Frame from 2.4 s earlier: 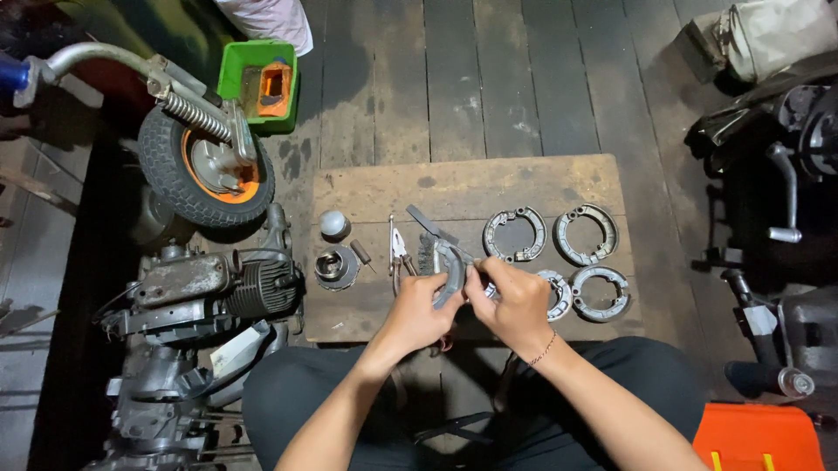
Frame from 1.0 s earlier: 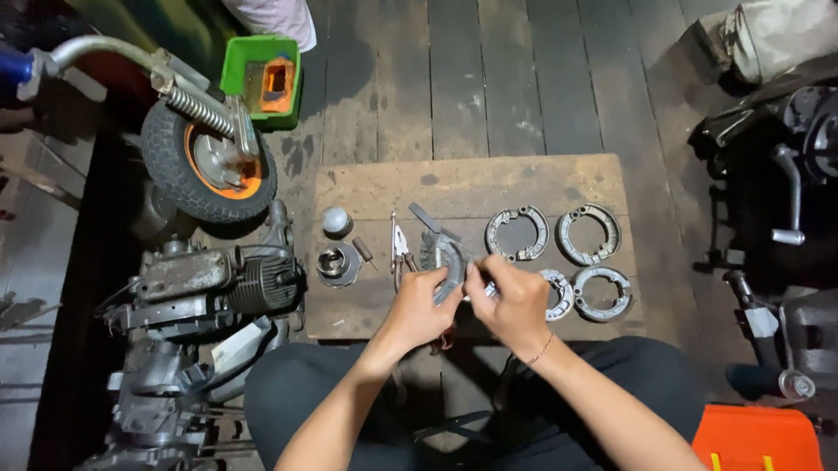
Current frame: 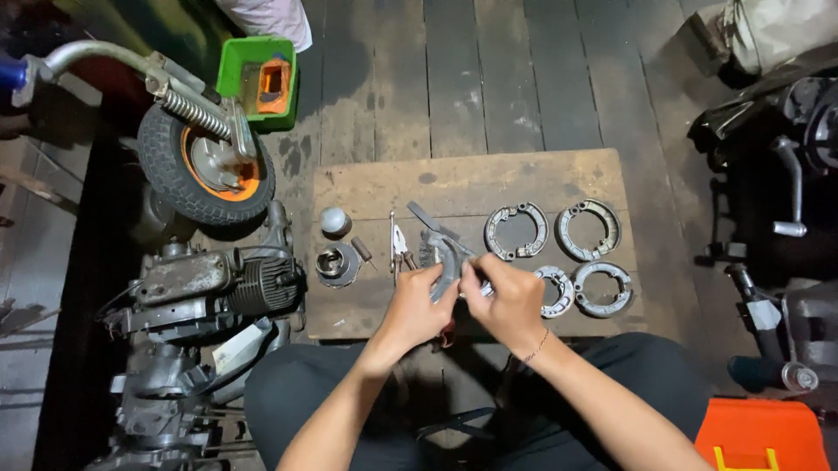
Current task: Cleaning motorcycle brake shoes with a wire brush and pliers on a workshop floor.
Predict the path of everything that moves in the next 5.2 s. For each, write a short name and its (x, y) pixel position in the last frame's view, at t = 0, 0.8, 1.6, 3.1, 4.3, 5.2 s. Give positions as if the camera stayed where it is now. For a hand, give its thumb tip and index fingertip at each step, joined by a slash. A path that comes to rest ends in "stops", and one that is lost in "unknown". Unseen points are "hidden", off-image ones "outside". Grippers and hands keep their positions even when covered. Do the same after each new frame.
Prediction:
right hand: (470, 263)/(473, 273) (482, 251)/(482, 258) (473, 254)/(475, 260) (472, 260)/(477, 269) (464, 267)/(467, 273) (472, 261)/(475, 268)

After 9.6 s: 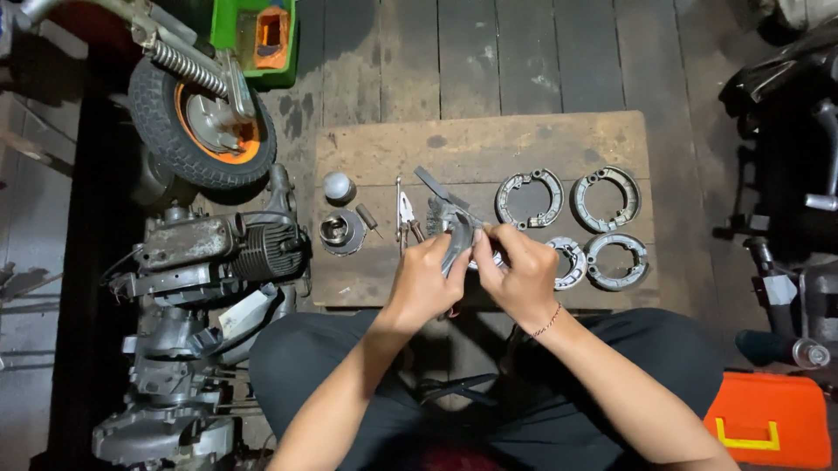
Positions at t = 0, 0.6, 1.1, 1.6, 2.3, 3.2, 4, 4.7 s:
left hand: (472, 248)/(458, 252) (472, 249)/(460, 251) (471, 250)/(459, 252) (475, 254)/(465, 254) (474, 252)/(460, 251) (481, 257)/(464, 279) (462, 245)/(459, 263) (462, 242)/(454, 260)
right hand: (483, 229)/(486, 240) (482, 231)/(484, 241) (483, 229)/(485, 241) (486, 227)/(488, 238) (483, 231)/(484, 248) (494, 229)/(496, 232) (486, 238)/(479, 219) (487, 241)/(484, 237)

